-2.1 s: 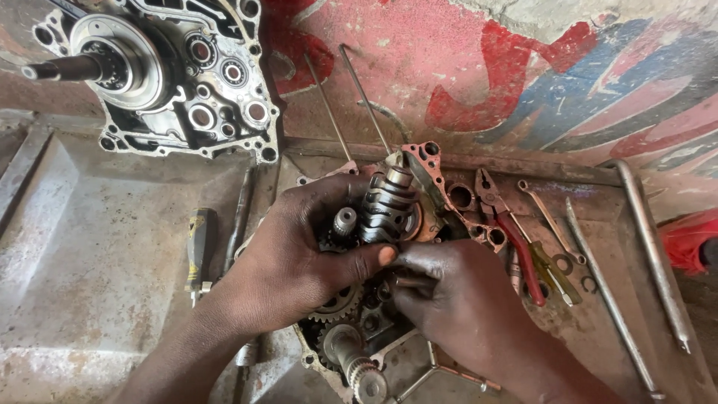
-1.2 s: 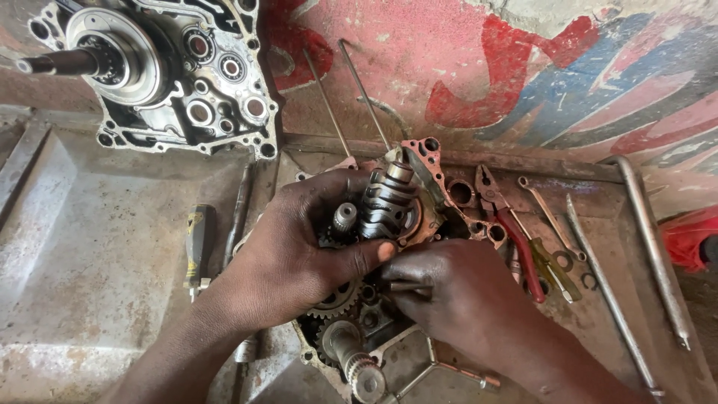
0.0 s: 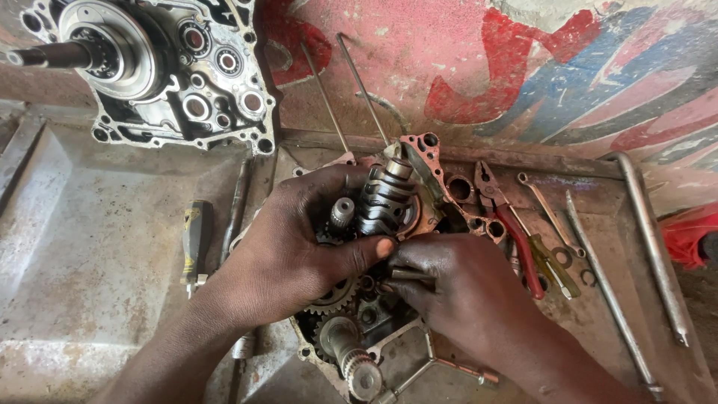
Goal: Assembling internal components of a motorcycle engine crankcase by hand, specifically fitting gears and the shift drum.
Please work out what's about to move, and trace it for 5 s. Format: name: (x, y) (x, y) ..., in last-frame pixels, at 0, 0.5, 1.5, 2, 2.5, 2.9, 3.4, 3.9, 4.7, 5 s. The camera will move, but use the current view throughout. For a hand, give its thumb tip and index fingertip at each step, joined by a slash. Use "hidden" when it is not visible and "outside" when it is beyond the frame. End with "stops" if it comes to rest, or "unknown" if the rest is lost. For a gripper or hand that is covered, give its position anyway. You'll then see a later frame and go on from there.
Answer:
grooved steel shift drum: (386, 200) (386, 198) (387, 198) (388, 198) (388, 198) (385, 198) (382, 193) (384, 191) (378, 187) (378, 188)
small metal shift fork: (369, 282) (374, 283) (368, 286) (369, 278) (369, 274) (370, 275) hidden hidden (397, 255) (392, 258)
short steel fork shaft: (412, 275) (408, 287) (406, 285) (409, 278) (408, 275) (411, 272) (393, 295) (407, 300) (452, 247) (445, 248)
left hand: (394, 244)/(400, 195) (391, 242)/(394, 187) (394, 242)/(396, 181) (395, 242)/(398, 181) (396, 245)/(401, 184) (394, 242)/(397, 186) (393, 236)/(392, 180) (394, 235)/(389, 180) (392, 236)/(387, 178) (383, 239)/(386, 174)
right hand: (387, 291)/(383, 274) (397, 307)/(386, 300) (387, 305)/(392, 301) (383, 290)/(390, 287) (383, 285)/(395, 280) (375, 290)/(386, 265) (372, 307)/(373, 280) (408, 310)/(410, 287) (425, 269)/(425, 229) (421, 268)/(426, 226)

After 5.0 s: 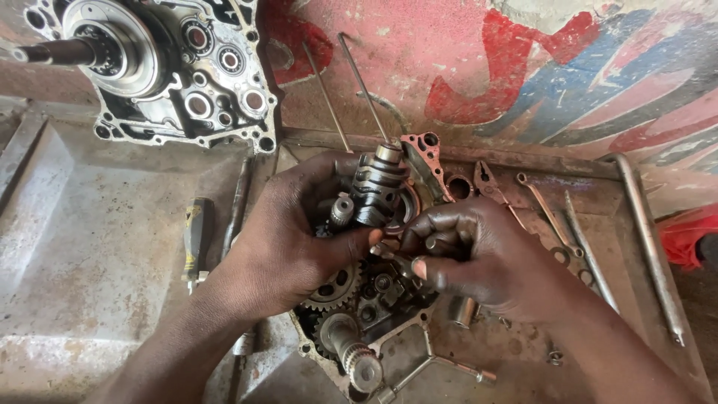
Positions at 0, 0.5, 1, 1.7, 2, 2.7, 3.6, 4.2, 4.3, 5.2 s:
grooved steel shift drum: (378, 186) (373, 180) (367, 178) (371, 177) (372, 177) (372, 179) (372, 178) (372, 179) (374, 179) (395, 209)
small metal shift fork: (392, 256) (398, 240) (397, 236) hidden hidden (369, 262) stops
short steel fork shaft: (444, 247) (453, 263) (445, 251) (405, 277) (398, 279) (394, 278) (426, 271) (429, 272) (430, 272) hidden
left hand: (383, 236)/(387, 173) (384, 230)/(379, 172) (381, 224)/(371, 179) (386, 222)/(373, 174) (386, 223)/(375, 178) (387, 223)/(373, 180) (384, 222)/(374, 173) (385, 224)/(374, 177) (385, 225)/(375, 175) (386, 247)/(393, 185)
right hand: (420, 266)/(425, 225) (426, 242)/(416, 255) (404, 266)/(404, 249) (374, 287)/(392, 302) (376, 295)/(382, 276) (378, 299)/(381, 246) (413, 281)/(377, 259) (404, 281)/(399, 304) (400, 284)/(373, 282) (418, 182)/(403, 165)

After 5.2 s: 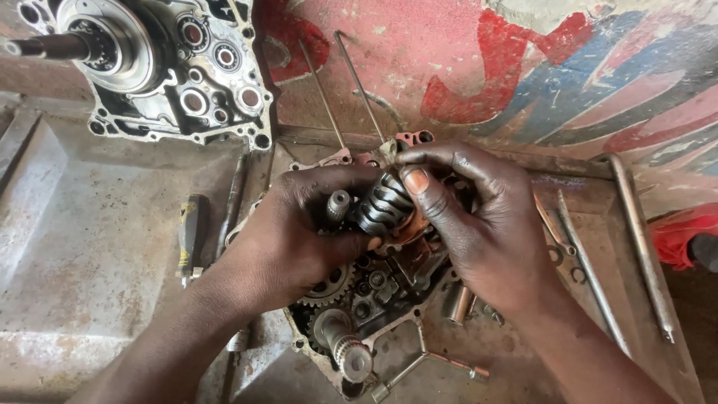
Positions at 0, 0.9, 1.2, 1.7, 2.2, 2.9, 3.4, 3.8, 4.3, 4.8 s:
grooved steel shift drum: (386, 204) (413, 251) (407, 278) (403, 273) (396, 274) (392, 283) stops
short steel fork shaft: hidden (472, 225) (455, 252) (447, 266) (438, 280) (435, 287) (423, 272) stops
left hand: (378, 243)/(385, 181) (375, 236)/(390, 188) (359, 222)/(384, 193) (357, 222)/(381, 206) (356, 220)/(377, 208) (351, 223)/(375, 215) (349, 222)/(376, 213) (344, 223)/(375, 219) (346, 252)/(369, 233) (349, 240)/(354, 242)
right hand: (408, 176)/(394, 161) (417, 234)/(408, 211) (402, 260)/(399, 244) (378, 276)/(401, 271) (391, 295)/(363, 259) (392, 309)/(379, 282) (374, 295)/(394, 283) (374, 317)/(374, 267) (372, 314)/(366, 265) (378, 309)/(370, 252)

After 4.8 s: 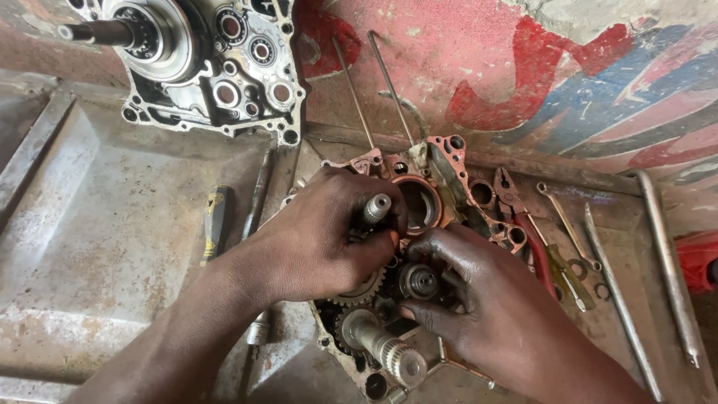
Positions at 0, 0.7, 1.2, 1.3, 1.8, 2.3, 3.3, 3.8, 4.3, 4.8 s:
crankcase half with gears and long studs: (393, 260) (393, 260) (393, 260) (393, 260) (393, 260) (393, 260) (393, 260) (382, 253) (386, 252) (380, 228)
short steel fork shaft: (454, 281) (455, 276) hidden hidden hidden hidden hidden (532, 218) (504, 223) (534, 214)
left hand: (388, 240)/(393, 242) (405, 223)/(408, 223) (409, 226)/(386, 239) (407, 227)/(381, 245) (416, 228)/(391, 244) (428, 211)/(399, 232) (409, 226)/(414, 204) (354, 162)/(313, 204) (354, 171)/(335, 181) (350, 140)/(314, 134)
right hand: (407, 312)/(400, 253) (403, 316)/(406, 261) (406, 314)/(407, 271) (404, 320)/(403, 261) (409, 319)/(406, 266) (414, 318)/(411, 274) (382, 327)/(396, 230) (473, 215)/(490, 185) (462, 213)/(482, 207) (479, 184)/(492, 178)

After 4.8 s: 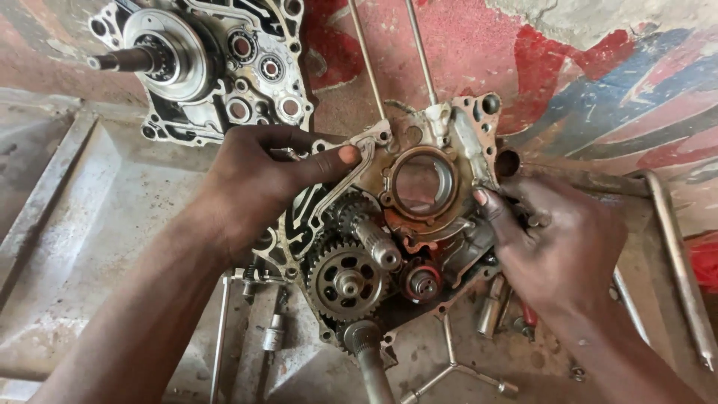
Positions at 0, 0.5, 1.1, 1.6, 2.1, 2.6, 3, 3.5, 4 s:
short steel fork shaft: (536, 221) (537, 230) (529, 229) (478, 292) hidden hidden hidden hidden hidden
left hand: (357, 157)/(322, 149) (353, 168)/(338, 150) (348, 164)/(312, 184) (339, 158)/(307, 180) (355, 156)/(321, 165) (351, 154)/(320, 161) (356, 159)/(326, 162) (355, 167)/(329, 169) (353, 166)/(323, 171)
right hand: (482, 193)/(495, 186) (487, 194)/(503, 196) (489, 197)/(501, 197) (424, 277)/(434, 228) (432, 270)/(396, 214) (373, 252)/(382, 220) (374, 249)/(403, 225) (425, 264)/(405, 224) (416, 278)/(400, 217)

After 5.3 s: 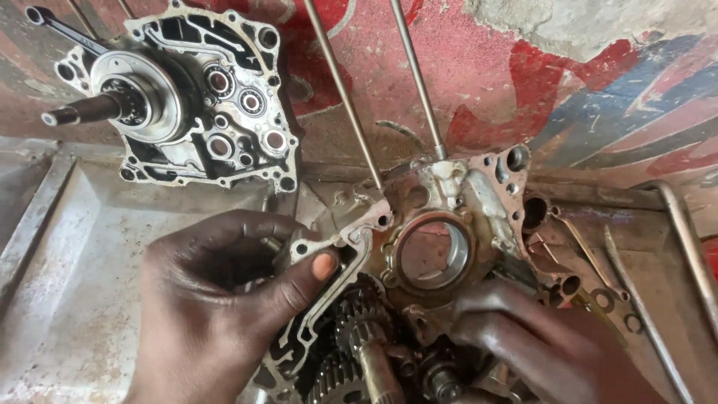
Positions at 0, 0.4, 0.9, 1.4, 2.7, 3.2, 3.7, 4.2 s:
grooved steel shift drum: (442, 377) (441, 368) (433, 349) (418, 320) hidden (395, 320) (404, 324) (413, 319)
crankcase half with gears and long studs: (404, 297) (403, 295) (385, 280) (370, 277) (373, 280) (372, 280) (373, 282) (366, 275)
short steel fork shaft: hidden hidden (492, 362) (468, 342) hidden hidden hidden hidden
left hand: (332, 260)/(309, 250) (337, 264)/(312, 257) (315, 244)/(294, 231) (308, 219)/(291, 229) (314, 222)/(290, 222) (314, 222)/(292, 228) (314, 223)/(291, 226) (302, 226)/(282, 228)
right hand: (461, 393)/(451, 345) (475, 362)/(457, 350) (435, 368)/(438, 330) (414, 353)/(416, 293) (419, 316)/(376, 273) (409, 314)/(376, 270) (367, 320)/(376, 272) (384, 357)/(409, 286)

